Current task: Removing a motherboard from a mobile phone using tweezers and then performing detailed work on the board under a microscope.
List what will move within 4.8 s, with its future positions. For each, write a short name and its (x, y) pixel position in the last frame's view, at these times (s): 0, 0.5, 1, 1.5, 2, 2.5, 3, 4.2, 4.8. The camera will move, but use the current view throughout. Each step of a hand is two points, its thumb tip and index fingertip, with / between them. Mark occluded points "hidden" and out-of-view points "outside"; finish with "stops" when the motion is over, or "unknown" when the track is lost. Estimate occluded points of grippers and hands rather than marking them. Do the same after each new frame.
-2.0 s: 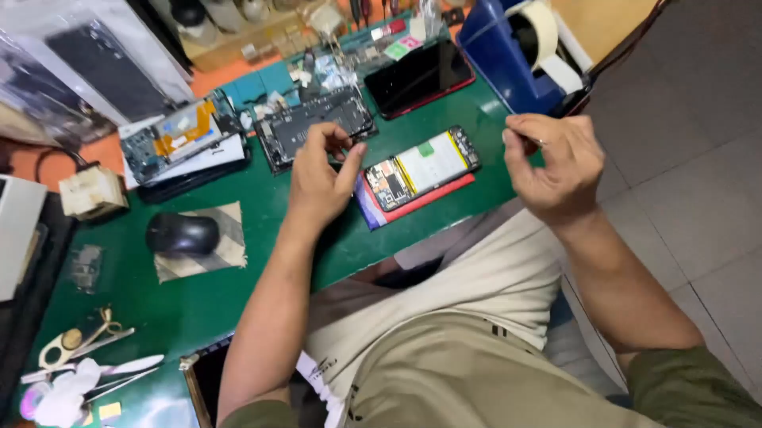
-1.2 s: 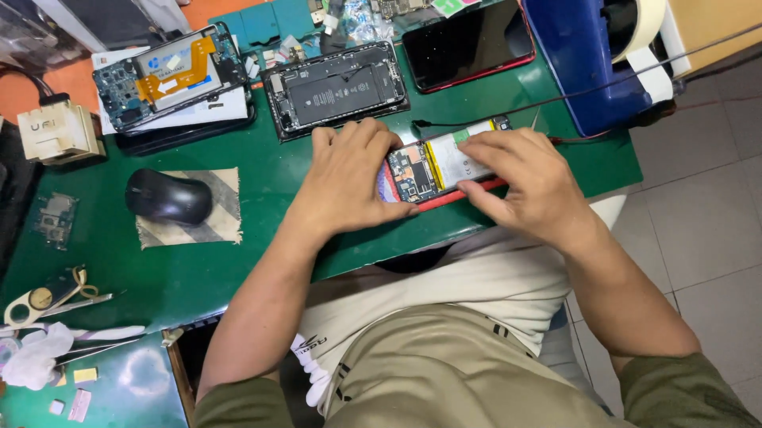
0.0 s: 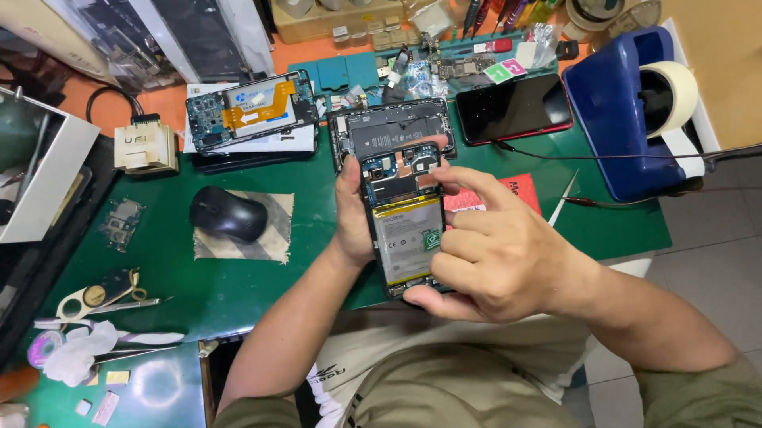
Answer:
opened phone with yellow-edged battery: (405, 221) (416, 232) (423, 226) (420, 216) (430, 209) (418, 204) (416, 157) (387, 181) (401, 169)
blue phone motherboard: (400, 172) (424, 185) (424, 175) (417, 167) (432, 165) (412, 165) (399, 114) (370, 138) (393, 141)
perforated steel tweezers: (133, 353) (133, 353) (133, 353) (133, 353) (133, 353) (133, 353) (133, 353) (507, 153) (416, 256)
left hand: (351, 160)/(439, 139) (400, 169)/(453, 175) (384, 154)/(454, 170) (369, 146)/(448, 135) (387, 145)/(458, 143) (382, 142)/(440, 158) (359, 113)/(384, 82) (326, 133)/(391, 103) (356, 141)/(402, 116)
right hand: (403, 292)/(468, 272) (416, 231)/(461, 234) (465, 188)/(460, 177) (557, 184)/(556, 184) (593, 232)/(579, 216) (568, 215)/(572, 195) (168, 394)/(193, 381) (507, 155)/(491, 159) (401, 223)/(422, 220)

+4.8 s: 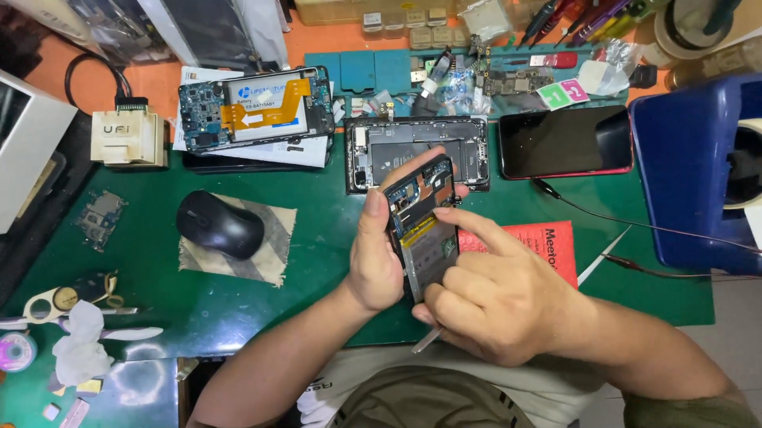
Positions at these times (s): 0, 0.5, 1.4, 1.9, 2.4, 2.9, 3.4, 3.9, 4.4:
opened phone with yellow-edged battery: (425, 232) (438, 244) (435, 253) (437, 248) (435, 250) (435, 253) (431, 260) (429, 265) (433, 257)
blue phone motherboard: (420, 196) (434, 205) (425, 202) (422, 203) (421, 205) (424, 207) (425, 217) (428, 228) (430, 220)
perforated steel tweezers: (429, 339) (433, 359) (683, 204) (600, 168) (620, 201) (614, 193) (588, 158) (581, 155) (514, 242)
left hand: (375, 192)/(435, 154) (389, 204)/(451, 164) (430, 210)/(450, 159) (449, 231)/(448, 157) (446, 229)/(449, 158) (446, 236)/(456, 164) (408, 226)/(460, 170) (378, 235)/(476, 170) (359, 209)/(453, 144)
right hand: (417, 309)/(442, 301) (422, 330)/(443, 312) outside/(715, 143) (582, 184)/(584, 153) (552, 205)/(567, 190) (544, 198)/(560, 186) (553, 175)/(560, 162) (552, 175)/(552, 161) (475, 212)/(476, 189)

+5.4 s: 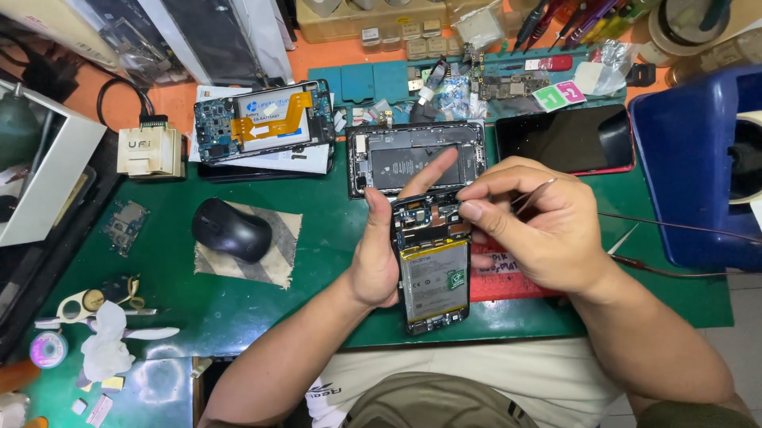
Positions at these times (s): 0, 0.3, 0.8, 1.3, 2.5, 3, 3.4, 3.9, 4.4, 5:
opened phone with yellow-edged battery: (432, 262) (434, 263) (429, 267) (421, 259) (334, 255) (334, 259) (298, 274) (250, 257) (244, 262) (244, 262)
blue phone motherboard: (430, 221) (434, 220) (462, 246) (471, 187) (464, 226) (452, 232) (426, 238) (404, 259) (373, 286) (342, 254)
perforated steel tweezers: (530, 197) (531, 201) (619, 247) (619, 208) (623, 237) (609, 241) (559, 241) (526, 254) (486, 276) (386, 269)
black computer mouse: (232, 231) (232, 231) (232, 231) (232, 231) (232, 231) (230, 236) (225, 228) (171, 218) stops
left hand: (374, 192)/(454, 155) (377, 191)/(454, 156) (364, 182)/(448, 150) (352, 176)/(448, 163) (377, 214)/(355, 198) (375, 301)/(348, 203) (337, 309)/(318, 222) (281, 294)/(262, 212) (385, 310)/(371, 271) (333, 265)/(334, 228)
right hand: (468, 207)/(466, 199) (471, 202)/(470, 194) (516, 234)/(514, 222) (516, 199)/(525, 186) (512, 232)/(519, 226) (495, 238)/(506, 233) (470, 245)/(477, 240) (448, 263)/(449, 258) (420, 287)/(412, 257) (462, 287)/(467, 297)

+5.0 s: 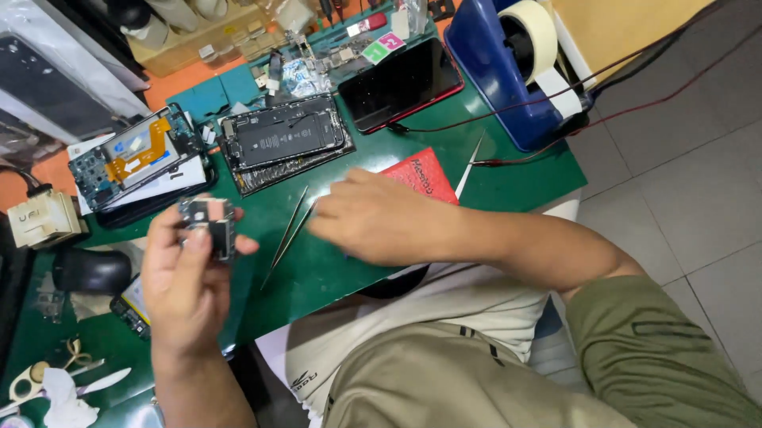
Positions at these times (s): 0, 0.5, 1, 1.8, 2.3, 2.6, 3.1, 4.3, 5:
blue phone motherboard: (207, 227) (285, 132) (281, 140) (280, 143) (290, 150) (294, 153) (308, 159) (362, 193) (374, 200)
silver tweezers on a red wire: (468, 170) (468, 170) (468, 170) (468, 170) (468, 170) (468, 170) (450, 203) (513, 231) (491, 217)
black alligator clip lead: (399, 128) (371, 120) (330, 107) (331, 114) (326, 125) (322, 127) (342, 132) (380, 148) (369, 152)
red wire clip lead: (491, 163) hidden hidden hidden hidden hidden (456, 183) (527, 215) (454, 202)
left hand: (198, 237)/(195, 209) (276, 129)/(275, 105) (301, 138)/(285, 124) (299, 141)/(286, 131) (311, 147)/(299, 138) (315, 149)/(305, 139) (324, 154)/(304, 154) (365, 201)/(359, 186) (381, 216)/(358, 185)
right hand: (334, 225)/(340, 231) (411, 140)/(411, 136) (330, 106)/(322, 98) (328, 108)/(327, 104) (326, 114)/(327, 114) (322, 114)/(326, 115) (439, 174)/(435, 166) (513, 226)/(502, 228) (460, 209)/(453, 195)

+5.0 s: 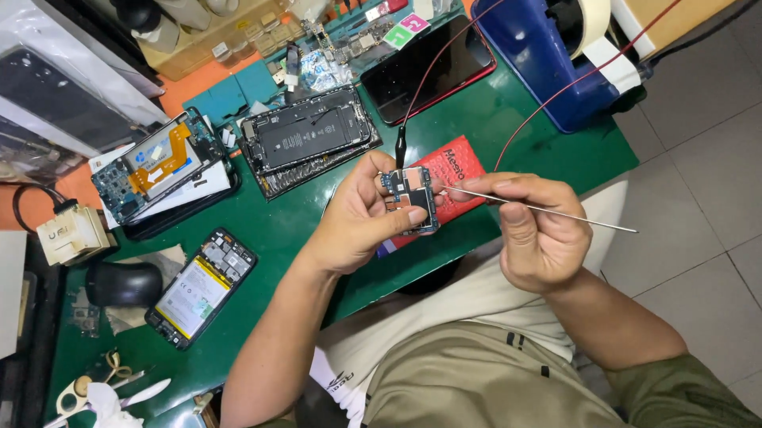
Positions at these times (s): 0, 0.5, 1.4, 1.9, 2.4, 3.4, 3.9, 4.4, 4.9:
blue phone motherboard: (410, 199) (411, 191) (411, 186) (410, 185) (411, 182) (415, 235) (431, 236) (438, 235) (399, 237)
silver tweezers on a red wire: (538, 208) (526, 197) (513, 201) (510, 200) (511, 205) (489, 178) (478, 191) (481, 171) (475, 195)
black alligator clip lead: (400, 146) (397, 141) (399, 140) (397, 141) (396, 140) (395, 171) (394, 180) (400, 183) (368, 174)
red wire clip lead: (494, 194) (480, 182) (473, 182) (471, 181) (473, 172) (460, 172) (446, 188) (458, 182) (456, 193)
left hand: (419, 216)/(391, 184) (422, 209)/(390, 179) (421, 202)/(386, 175) (420, 201)/(385, 176) (421, 201)/(389, 168) (399, 208)/(392, 168) (401, 221)/(404, 204) (407, 225)/(420, 211) (380, 214)/(391, 201)
right hand: (513, 207)/(502, 191) (504, 192)/(493, 181) (488, 191)/(477, 183) (487, 191)/(476, 183) (480, 191)/(476, 183) (480, 178)/(461, 180) (462, 190)/(448, 187) (477, 168)/(477, 116) (493, 187)/(494, 146)

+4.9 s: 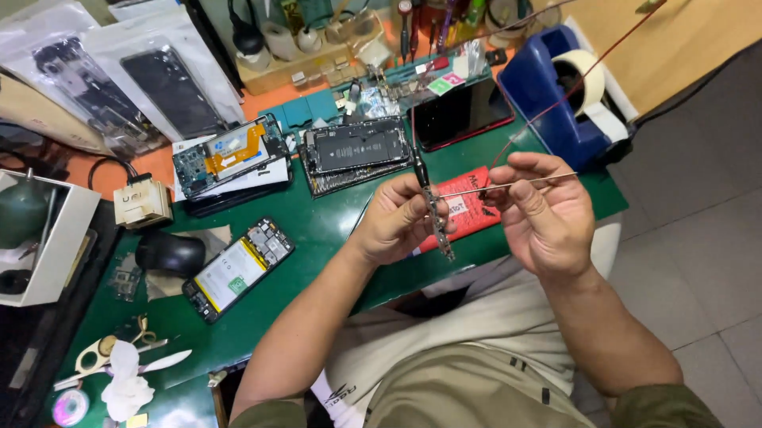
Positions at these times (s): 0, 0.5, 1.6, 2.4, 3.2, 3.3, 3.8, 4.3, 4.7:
blue phone motherboard: (437, 224) (393, 207) (395, 195) (396, 195) (429, 211) (450, 207) (545, 191) (561, 197) (596, 197)
silver tweezers on a red wire: (506, 185) (515, 204) (502, 186) (502, 186) (503, 165) (511, 157) (571, 178) hidden hidden
black alligator clip lead: (420, 170) (384, 162) (387, 150) (388, 150) (418, 155) (437, 151) (561, 126) (587, 134) (597, 150)
red wire clip lead: (488, 190) (505, 167) (471, 182) (471, 183) (482, 168) (495, 163) (553, 170) (563, 159) (519, 163)
left hand: (425, 202)/(434, 195) (404, 185)/(409, 171) (407, 186)/(414, 168) (410, 180)/(415, 168) (420, 177)/(433, 172) (431, 173)/(444, 167) (554, 148)/(564, 142) (572, 157)/(577, 156) (579, 174)/(579, 172)
right hand: (518, 186)/(520, 157) (488, 202)/(467, 187) (484, 183)/(469, 176) (485, 183)/(471, 176) (501, 164)/(494, 158) (507, 155)/(508, 142) (575, 179)/(571, 177) (572, 185)/(557, 194) (528, 196)/(536, 219)

